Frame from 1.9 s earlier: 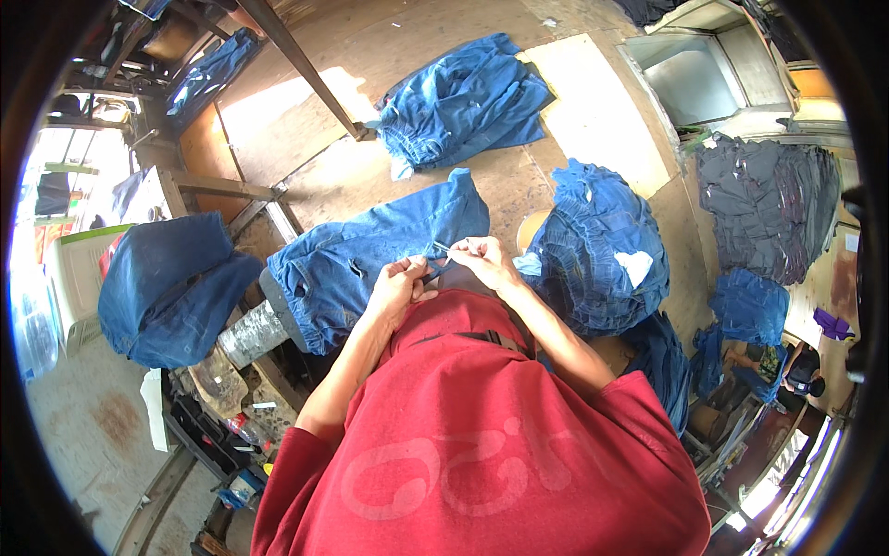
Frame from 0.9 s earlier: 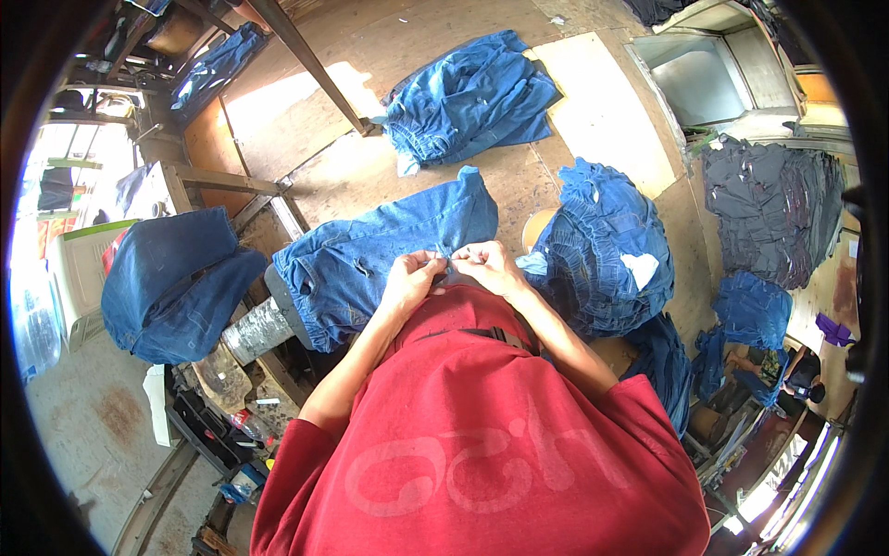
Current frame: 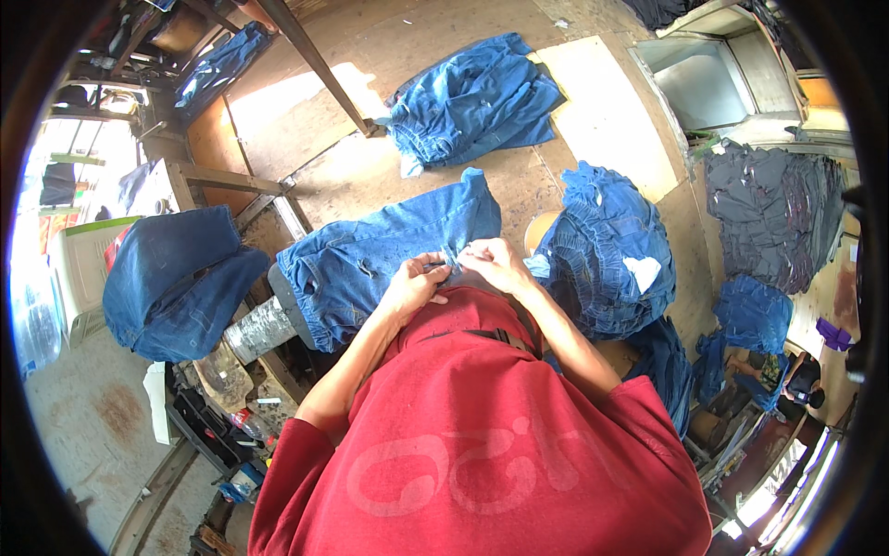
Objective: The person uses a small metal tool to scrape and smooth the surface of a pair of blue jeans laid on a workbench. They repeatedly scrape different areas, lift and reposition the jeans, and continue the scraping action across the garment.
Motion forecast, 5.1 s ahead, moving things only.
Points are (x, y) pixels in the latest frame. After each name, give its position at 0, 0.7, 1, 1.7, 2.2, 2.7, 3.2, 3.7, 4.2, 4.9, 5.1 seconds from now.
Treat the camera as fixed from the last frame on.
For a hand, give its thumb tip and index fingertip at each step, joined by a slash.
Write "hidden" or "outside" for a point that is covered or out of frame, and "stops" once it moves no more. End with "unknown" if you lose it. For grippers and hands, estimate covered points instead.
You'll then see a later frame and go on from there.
blue jeans: (379, 250) (379, 252) (362, 252) (362, 252) (388, 252) (449, 217) (445, 214) (422, 231) (396, 264) (388, 256) (393, 247)
small metal blade tool: (468, 252) (457, 236) (454, 233) (448, 237) (509, 239) hidden hidden hidden hidden (441, 242) (383, 263)
left hand: (447, 263)/(446, 264) (452, 278)/(440, 263) (423, 238)/(410, 202) (425, 235)/(409, 192) (342, 308)/(300, 306) (414, 269)/(417, 265) (400, 209)/(418, 198) (405, 304)/(403, 276) (332, 315)/(329, 291) (362, 243)/(353, 230) (361, 247)/(354, 230)
right hand: (459, 259)/(466, 265) (455, 243)/(466, 243) (452, 239)/(456, 234) (451, 243)/(448, 238) (497, 234)/(505, 253) (555, 183)/(556, 203) (451, 273)/(465, 265) (436, 280)/(434, 277) (506, 220)/(508, 237) (441, 257)/(448, 241) (389, 274)/(383, 260)

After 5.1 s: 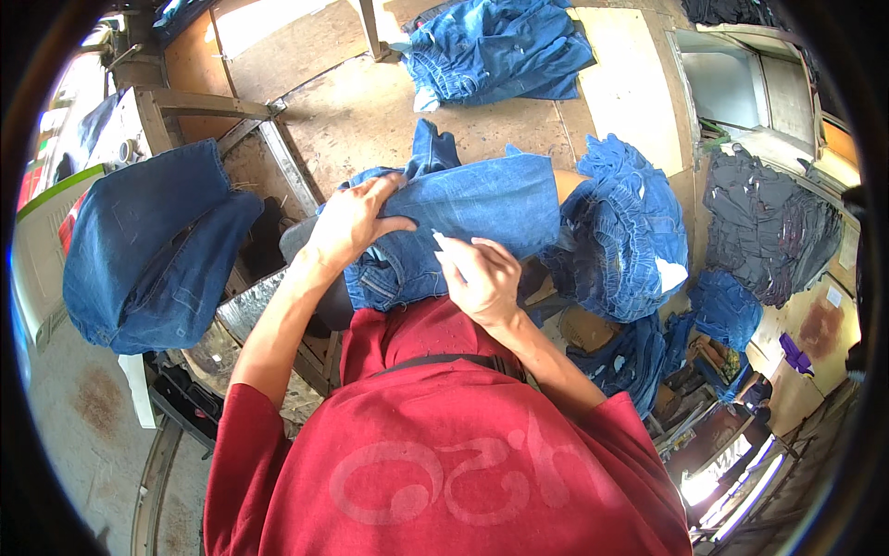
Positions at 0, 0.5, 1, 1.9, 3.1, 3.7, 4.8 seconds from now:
blue jeans: (444, 215) (449, 197) (448, 196) (444, 203) (443, 204) (442, 223) (415, 226)
small metal blade tool: (440, 240) (416, 210) (423, 212) (426, 221) (433, 230) (469, 280) (445, 206)
left hand: (405, 212)/(395, 188) (402, 192)/(395, 180) (402, 193)/(396, 182) (403, 193)/(397, 182) (404, 190)/(397, 179) (407, 312)/(423, 289) (448, 179)/(429, 174)
right hand: (445, 253)/(444, 238) (422, 222)/(416, 214) (428, 228)/(426, 220) (431, 233)/(429, 226) (436, 237)/(436, 237) (468, 282)/(465, 274) (451, 219)/(446, 208)

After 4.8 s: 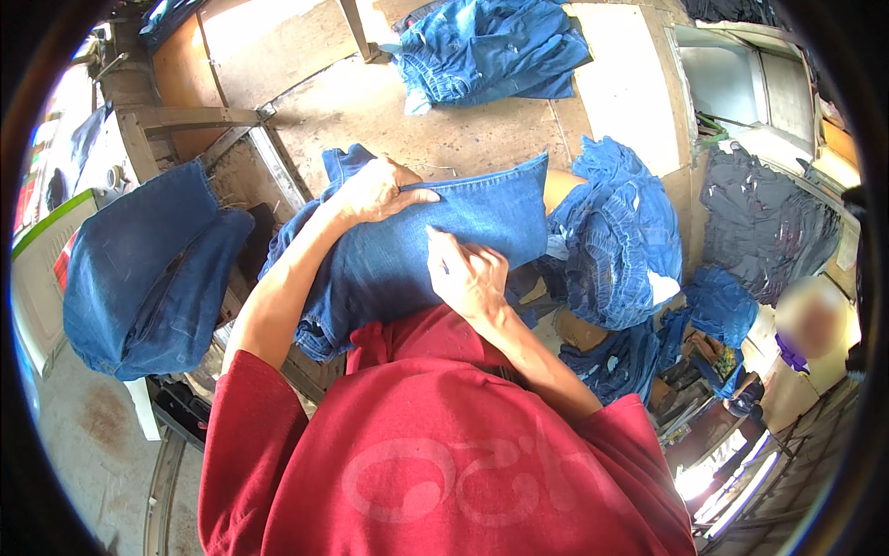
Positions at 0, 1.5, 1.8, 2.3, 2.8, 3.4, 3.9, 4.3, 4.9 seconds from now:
small metal blade tool: (432, 232) (453, 266) (436, 221) (453, 243) (446, 254) (425, 262) (426, 261) (427, 261) (426, 254)
right hand: (438, 245)/(433, 234) (451, 270)/(450, 257) (440, 239)/(439, 227) (457, 256)/(454, 248) (449, 266)/(448, 260) (436, 277)/(430, 271) (431, 273)/(429, 273) (434, 272)/(431, 269) (432, 268)/(429, 263)

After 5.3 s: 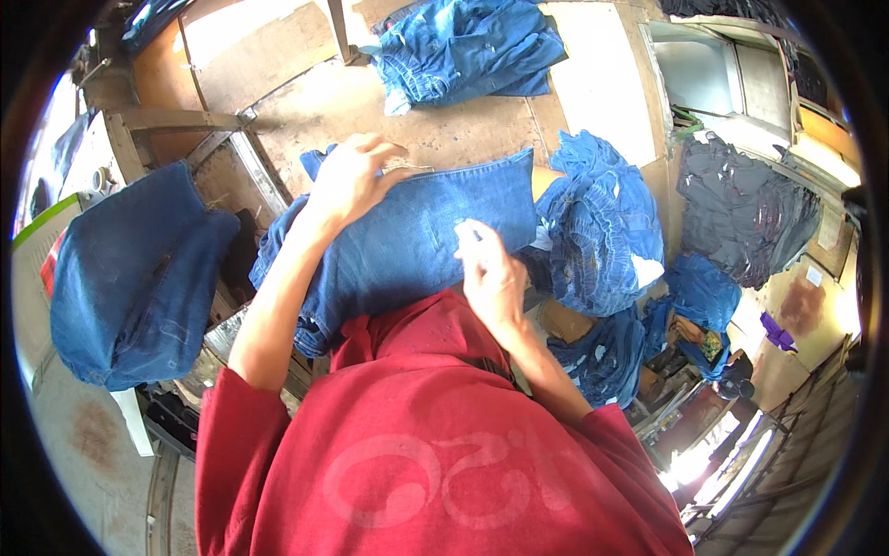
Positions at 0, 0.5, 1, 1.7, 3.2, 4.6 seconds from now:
blue jeans: (400, 243) (384, 250) (391, 246) (376, 252) (371, 264) (369, 265)
small metal blade tool: (463, 229) (469, 227) (391, 284) (392, 296) (373, 309) (379, 317)
left hand: (396, 174)/(383, 159) (304, 310)/(277, 304) (361, 332)/(349, 296) (365, 323)/(362, 300) (363, 332)/(360, 302) (366, 333)/(362, 297)
right hand: (469, 248)/(471, 230) (467, 234)/(470, 227) (368, 298)/(390, 299) (378, 298)/(398, 303) (368, 317)/(373, 318) (382, 325)/(388, 334)

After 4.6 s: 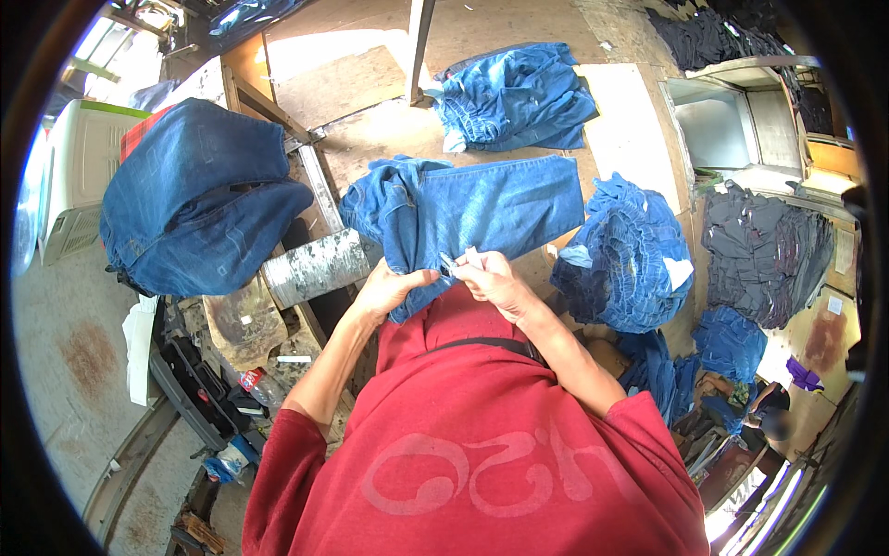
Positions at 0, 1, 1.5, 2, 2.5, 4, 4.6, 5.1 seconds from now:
blue jeans: (447, 215) (451, 217) (450, 218) (449, 217) (448, 216) (424, 215) (465, 217) (476, 207)
small metal blade tool: (450, 261) (456, 262) (466, 268) (466, 266) (463, 260) hidden (530, 189) (518, 199)
left hand: (435, 276)/(432, 252) (434, 275)/(434, 259) (439, 271)/(438, 252) (437, 271)/(436, 252) (435, 288)/(431, 254) (406, 299)/(415, 268) (394, 233)/(385, 221) (457, 232)/(444, 223)
right hand: (452, 269)/(456, 281) (447, 268)/(450, 275) (450, 272)/(451, 277) (452, 272)/(450, 271) (458, 266)/(457, 269) (444, 249)/(448, 217) (519, 193)/(519, 199) (511, 201)/(510, 207)

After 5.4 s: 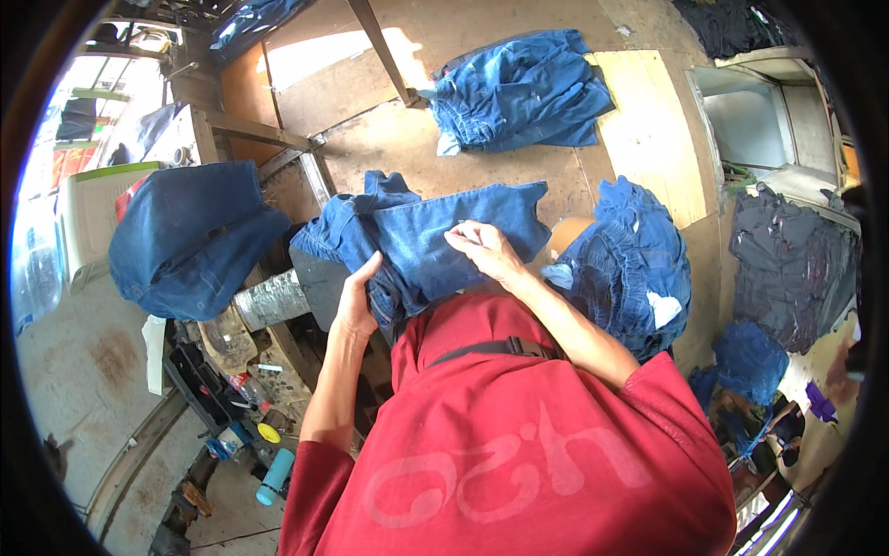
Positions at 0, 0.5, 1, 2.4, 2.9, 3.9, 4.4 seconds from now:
blue jeans: (421, 243) (433, 243) (437, 238) (447, 221) stops
small metal blade tool: (458, 232) (475, 226) (498, 237) (452, 245) (481, 234) (465, 248) (469, 246)
left hand: (377, 257)/(399, 256) (399, 222)/(369, 209) (399, 250)/(415, 245) (432, 258)/(431, 248) (428, 258)/(433, 248) (442, 251)/(420, 244) (442, 251)/(420, 244)
right hand: (448, 235)/(451, 241) (459, 232)/(463, 236) (484, 237)/(485, 241) (439, 250)/(451, 253) (456, 242)/(454, 254) (454, 254)/(455, 255) (458, 253)/(461, 256)

